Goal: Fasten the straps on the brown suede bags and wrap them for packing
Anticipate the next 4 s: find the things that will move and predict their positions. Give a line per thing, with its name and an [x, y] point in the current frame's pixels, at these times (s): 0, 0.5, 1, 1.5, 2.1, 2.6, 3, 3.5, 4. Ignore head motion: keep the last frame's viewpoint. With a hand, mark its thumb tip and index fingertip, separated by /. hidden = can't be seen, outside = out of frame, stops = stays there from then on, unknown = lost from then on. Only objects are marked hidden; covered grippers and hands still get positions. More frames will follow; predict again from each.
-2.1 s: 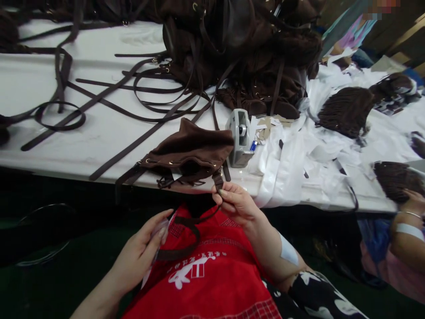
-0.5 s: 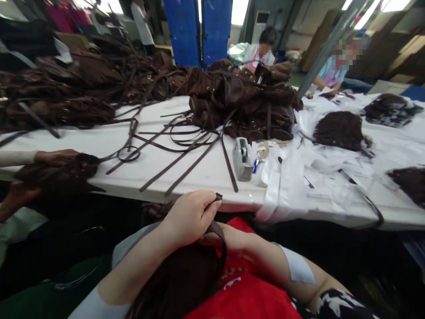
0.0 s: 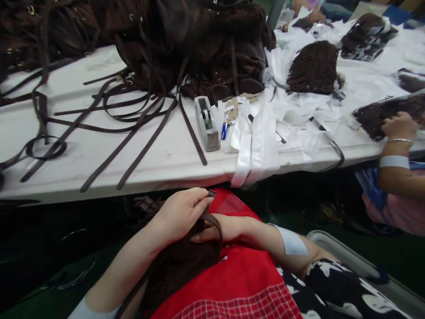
brown suede fringed bag with strap: [181, 261] [186, 252] [170, 275] [184, 268] [197, 259] [212, 259] [215, 260] [214, 263] [212, 269]
blue lighter: [224, 131] [224, 131] [223, 124] [241, 124] [237, 190] [245, 215] [242, 220] [239, 223] [240, 227]
left hand: [211, 197]/[207, 209] [200, 197]/[198, 212] [195, 212]/[195, 226] [207, 214]/[208, 226] [216, 210]/[211, 224] [234, 228]/[231, 242] [234, 234]/[235, 248] [235, 235]/[234, 249] [233, 237]/[234, 252]
right hand: [188, 246]/[181, 246] [232, 141]/[231, 145] [222, 130]/[226, 128] [239, 125]/[236, 128] [233, 195]/[227, 193] [242, 207]/[251, 225] [240, 214]/[248, 230] [238, 216]/[243, 234] [239, 219]/[245, 237]

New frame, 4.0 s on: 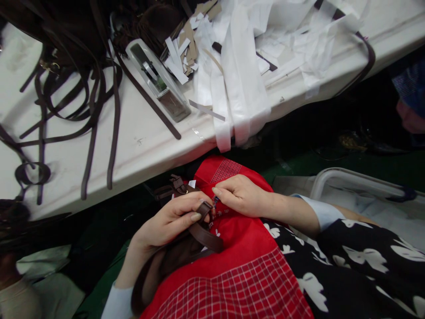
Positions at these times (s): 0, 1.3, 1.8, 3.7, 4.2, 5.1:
brown suede fringed bag with strap: [177, 254] [118, 287] [104, 306] outside outside outside
blue lighter: [216, 199] [137, 107] hidden hidden hidden hidden
left hand: [202, 215]/[208, 227] [84, 220]/[119, 205] outside/[7, 305] [105, 269]/[144, 252] unknown
right hand: [212, 192]/[225, 206] [143, 154]/[151, 150] [127, 249]/[121, 245] [16, 254]/[54, 263] [67, 290]/[73, 270] [69, 225]/[106, 225]

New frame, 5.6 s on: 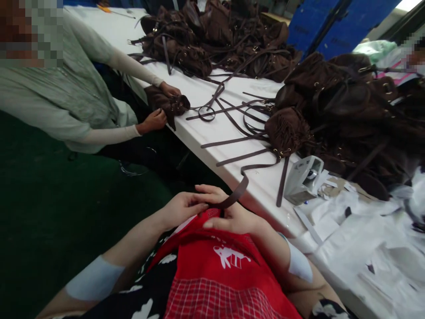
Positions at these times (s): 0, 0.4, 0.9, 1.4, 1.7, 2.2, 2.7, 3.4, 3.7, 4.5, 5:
brown suede fringed bag with strap: [287, 131] [287, 130] [286, 130] [288, 130] [288, 131] [288, 132] [287, 132] [286, 131] [286, 132] [297, 126] [295, 127]
translucent plastic strap sleeve: [183, 226] [182, 227] [191, 195] [200, 193] [201, 189] [206, 196] [216, 218] [209, 204] [208, 203] [202, 206] [199, 208]
left hand: [211, 207]/[215, 210] [213, 203]/[214, 210] [196, 180]/[202, 167] [206, 183]/[207, 169] [208, 184]/[208, 185] [215, 197]/[210, 197] [219, 224]/[217, 221] [211, 206]/[206, 206] [211, 205]/[205, 206] [215, 194]/[211, 206] [209, 195]/[204, 208]
right hand: [210, 222]/[197, 201] [228, 176]/[218, 176] [216, 184]/[211, 183] [209, 190]/[208, 197] [210, 191]/[209, 196] [244, 176]/[234, 176] [288, 146]/[257, 150] [272, 174]/[252, 181] [271, 177]/[252, 184] [244, 173]/[231, 169] [230, 175]/[220, 170]

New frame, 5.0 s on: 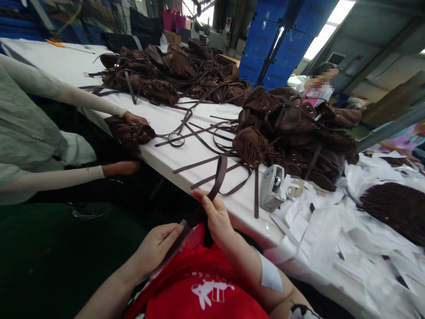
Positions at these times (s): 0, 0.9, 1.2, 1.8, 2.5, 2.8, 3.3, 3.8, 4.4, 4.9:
brown suede fringed bag with strap: [250, 147] [248, 149] [249, 148] [241, 154] [224, 167] stops
translucent plastic strap sleeve: [174, 244] [172, 245] [171, 242] [179, 231] [168, 240] [166, 239] [185, 216] [184, 217] [206, 219] [212, 213]
left hand: [183, 226]/[181, 242] [185, 223]/[186, 238] [182, 222]/[178, 239] [189, 215]/[187, 232] [172, 226]/[170, 241] [169, 226]/[168, 241] [189, 206]/[185, 217] [190, 205]/[187, 219] [207, 206]/[211, 212] [205, 222]/[206, 241]
right hand: [202, 200]/[192, 196] [200, 199]/[190, 201] [202, 202]/[197, 204] [210, 193]/[205, 196] [213, 194]/[209, 197] [210, 195]/[208, 198] [213, 196]/[209, 200] [203, 202]/[203, 207] [186, 229]/[178, 232] [204, 206]/[187, 218]

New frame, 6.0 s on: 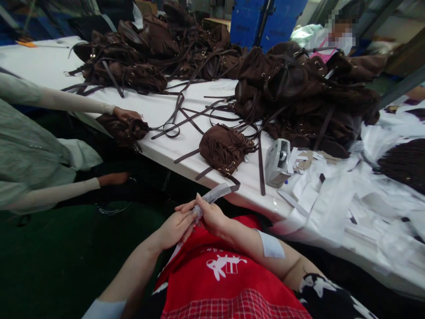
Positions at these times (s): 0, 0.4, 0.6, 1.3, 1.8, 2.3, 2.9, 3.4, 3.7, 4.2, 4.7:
translucent plastic strap sleeve: [203, 206] [186, 216] [188, 215] [175, 194] [171, 205] [169, 226] [208, 198] [242, 216] [213, 202] [208, 193] [210, 199]
left hand: [200, 213]/[199, 228] [168, 237]/[167, 259] [169, 238]/[167, 260] [186, 192]/[186, 199] [163, 215]/[161, 223] [162, 193]/[162, 198] [184, 190]/[179, 175] [223, 211]/[224, 213] [207, 215]/[202, 228] [209, 201]/[210, 212] [212, 204]/[217, 213]
right hand: [195, 194]/[184, 213] [203, 184]/[194, 200] [209, 181]/[202, 191] [170, 280]/[163, 280] [169, 240]/[174, 240] [188, 253]/[172, 254] [237, 192]/[228, 188] unknown

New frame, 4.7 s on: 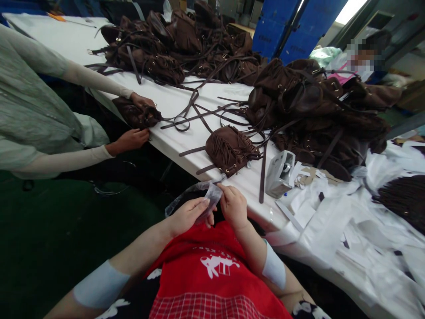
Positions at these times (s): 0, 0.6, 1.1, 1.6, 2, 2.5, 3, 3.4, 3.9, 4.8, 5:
left hand: [212, 202]/[214, 212] [213, 206]/[212, 200] [213, 211]/[213, 202] [205, 191]/[204, 199] [211, 200]/[209, 201] [209, 194]/[207, 203] [215, 208]/[213, 197] [214, 192]/[209, 203] [219, 197]/[214, 203] [218, 212]/[214, 197] [215, 212]/[213, 197]
right hand: [221, 192]/[215, 187] [212, 198]/[214, 205] [205, 206]/[206, 215] [205, 207]/[201, 209] [208, 199]/[209, 211] [208, 202]/[205, 210] [210, 203]/[214, 209] [202, 212]/[203, 213] [214, 201]/[216, 210] [220, 195]/[223, 204] [215, 200]/[221, 205]

